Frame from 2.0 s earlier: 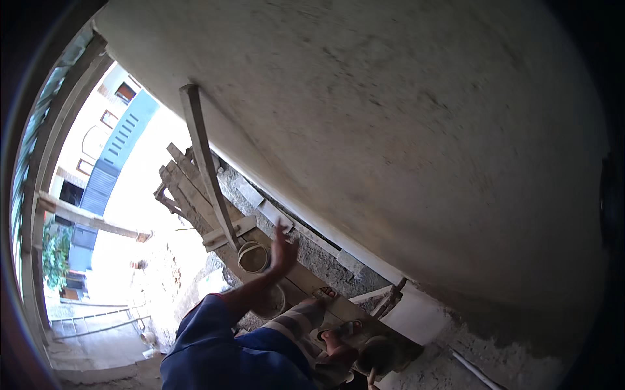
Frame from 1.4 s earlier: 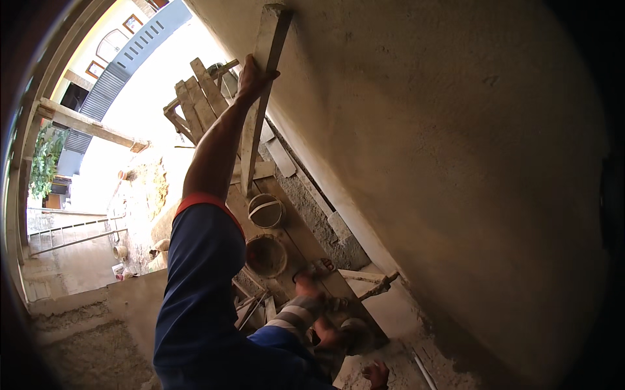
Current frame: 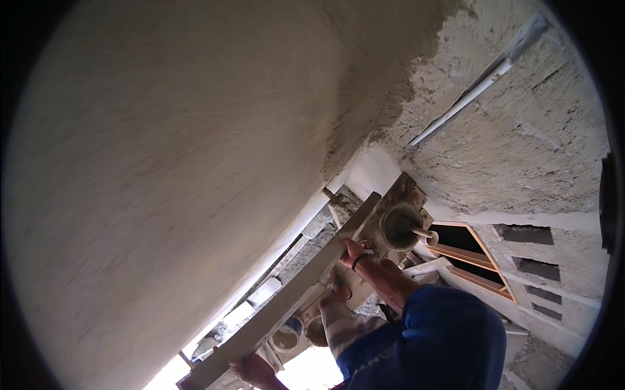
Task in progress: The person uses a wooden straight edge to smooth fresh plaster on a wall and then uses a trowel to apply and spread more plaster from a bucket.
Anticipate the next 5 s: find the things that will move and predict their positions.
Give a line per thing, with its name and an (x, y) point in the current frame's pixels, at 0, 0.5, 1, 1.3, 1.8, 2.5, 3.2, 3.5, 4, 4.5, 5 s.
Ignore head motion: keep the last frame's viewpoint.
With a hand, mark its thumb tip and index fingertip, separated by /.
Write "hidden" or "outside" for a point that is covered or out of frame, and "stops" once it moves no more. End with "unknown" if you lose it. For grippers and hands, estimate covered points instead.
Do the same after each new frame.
long wooden straight edge: (288, 296) (298, 228) (291, 224) (288, 221) (293, 214) (287, 217) (309, 248) (323, 286) (379, 262) (404, 263) (308, 243)
left hand: (231, 364)/(219, 346) (254, 269)/(255, 269) (266, 248)/(265, 247) (260, 249)/(259, 248) (251, 255)/(250, 252) (225, 282)/(227, 273) (208, 325)/(210, 311) (197, 357)/(191, 338) (281, 336)/(254, 318) (367, 383)/(283, 320) (215, 312)/(216, 308)
right hand: (340, 237)/(337, 238) (322, 202)/(331, 202) (319, 192)/(318, 192) (317, 191)/(314, 190) (324, 183)/(327, 183) (320, 183)/(327, 182) (341, 224)/(345, 220) (354, 263)/(354, 264) (391, 238)/(384, 246) (398, 245)/(389, 246) (337, 220)/(336, 222)

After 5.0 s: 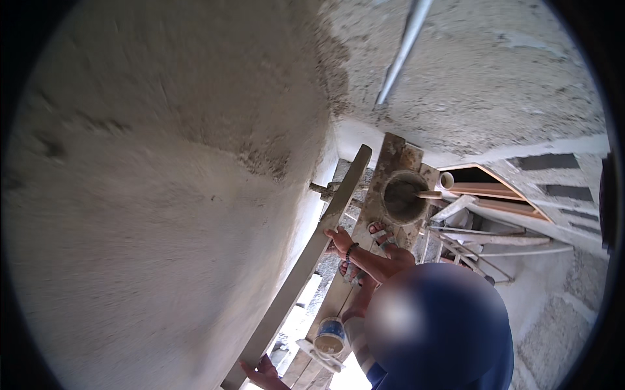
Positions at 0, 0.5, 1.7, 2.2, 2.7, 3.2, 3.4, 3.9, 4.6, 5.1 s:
long wooden straight edge: (302, 271) (294, 236) (277, 238) (251, 264) (206, 292) (252, 337) (288, 353) (357, 308) (317, 315) (282, 241)
left hand: (240, 363)/(242, 356) (264, 300)/(266, 296) (243, 329)/(245, 320) (221, 363)/(222, 352) outside/(197, 379) outside outside outside outside (233, 337)/(235, 328)
right hand: (327, 229)/(329, 228) (311, 198)/(311, 198) (296, 193)/(302, 190) (268, 213)/(280, 202) (208, 249)/(234, 223) (275, 318)/(285, 297) (336, 300)/(335, 293) (402, 227)/(393, 231) (369, 239)/(360, 242) (310, 194)/(307, 195)

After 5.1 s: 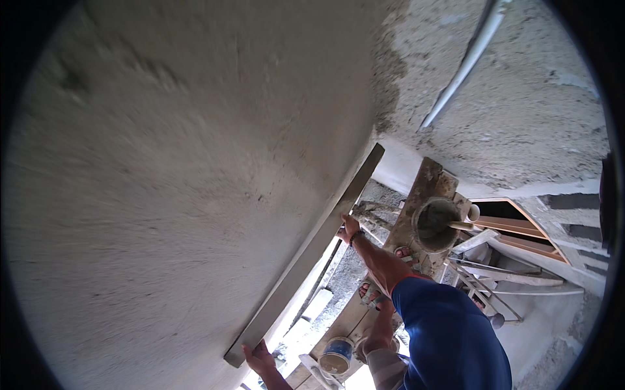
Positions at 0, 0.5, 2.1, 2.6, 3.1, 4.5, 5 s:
long wooden straight edge: (310, 255) (305, 254) (222, 287) (173, 322) (91, 345) (448, 303) (418, 332)
left hand: (241, 346)/(245, 337) (249, 341)/(253, 333) outside/(186, 384) outside outside unknown
right hand: (343, 211)/(339, 212) (336, 203)/(333, 203) (266, 186)/(294, 178) (182, 211)/(226, 198) unknown

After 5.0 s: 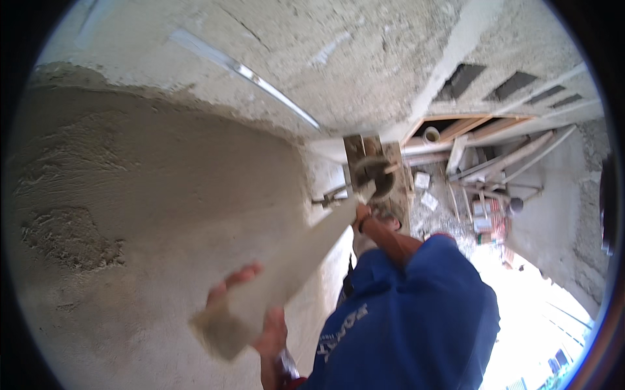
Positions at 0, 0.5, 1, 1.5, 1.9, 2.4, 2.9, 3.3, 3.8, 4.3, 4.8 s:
long wooden straight edge: (308, 250) (306, 256) (321, 190) (332, 184) (330, 203) (332, 188) (352, 200) (345, 199) (348, 197) (323, 198) (271, 287)
wooden-handled trowel: (387, 170) (387, 170) (387, 170) (388, 168) (380, 182) (380, 215) (380, 199) (388, 191) (388, 197) (383, 182) (387, 172)
left hand: (282, 299)/(217, 277) (257, 328)/(200, 300) (256, 263)/(238, 226) (238, 249)/(229, 205) (207, 291)/(198, 253) (270, 268)/(254, 222) (245, 285)/(251, 251) (261, 290)/(270, 283) (255, 311)/(268, 306) (201, 305)/(220, 292) outside
right hand: (345, 220)/(347, 210) (350, 221)/(351, 206) (359, 209)/(362, 209) (387, 171)/(392, 161) (382, 187)/(386, 184) (380, 227)/(383, 211) (380, 213)/(382, 207) (397, 202)/(401, 195) (398, 201)/(397, 196) (386, 190)/(391, 191) (342, 213)/(339, 232)

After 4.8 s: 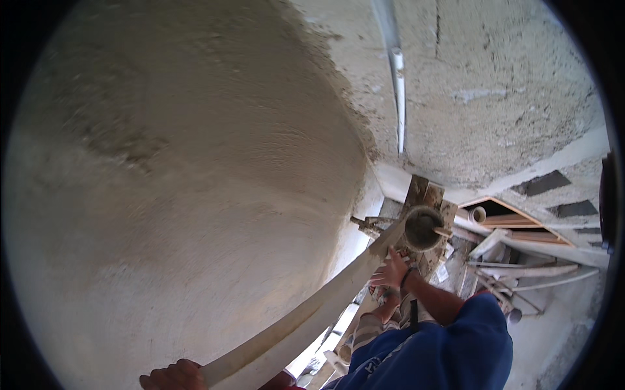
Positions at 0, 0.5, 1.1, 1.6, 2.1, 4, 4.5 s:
long wooden straight edge: (327, 300) (299, 305) (330, 271) (333, 262) (330, 258) (242, 255) (172, 254)
left hand: outside outside (279, 332)/(283, 327) (301, 310)/(303, 306) (297, 303)/(299, 300) (200, 368)/(202, 361) (173, 384)/(176, 375)
right hand: (390, 247)/(375, 262) (351, 224)/(344, 225) (355, 232)/(353, 234) (353, 228)/(352, 230) (350, 224)/(353, 226) (268, 211)/(274, 215) (163, 201)/(177, 191)

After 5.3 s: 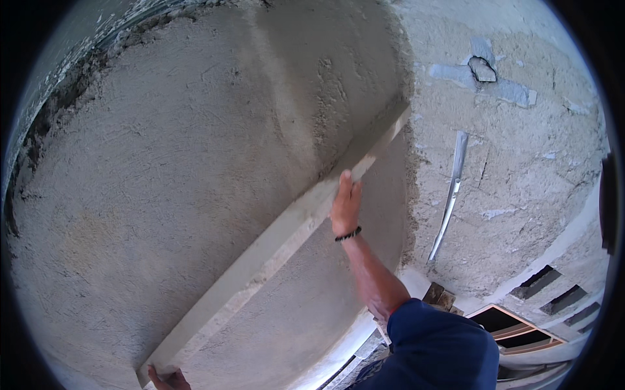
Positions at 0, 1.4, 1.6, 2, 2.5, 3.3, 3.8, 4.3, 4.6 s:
long wooden straight edge: (275, 244) (246, 230) (232, 215) (198, 181) (182, 170) (139, 161) (123, 197) (268, 310) (327, 351)
left hand: (156, 369)/(155, 365) (137, 365)/(126, 359) (127, 357)/(123, 349) (119, 347)/(104, 339) (104, 345)/(98, 341) (86, 340)/(75, 340) (105, 374)/(98, 376) outside outside
right hand: (345, 176)/(342, 183) (316, 156)/(313, 173) (319, 121)/(314, 146) (303, 63)/(302, 88) (297, 43)/(299, 68) (240, 30)/(239, 59) (152, 119)/(187, 121) (341, 267)/(343, 277) (385, 313)/(380, 321)

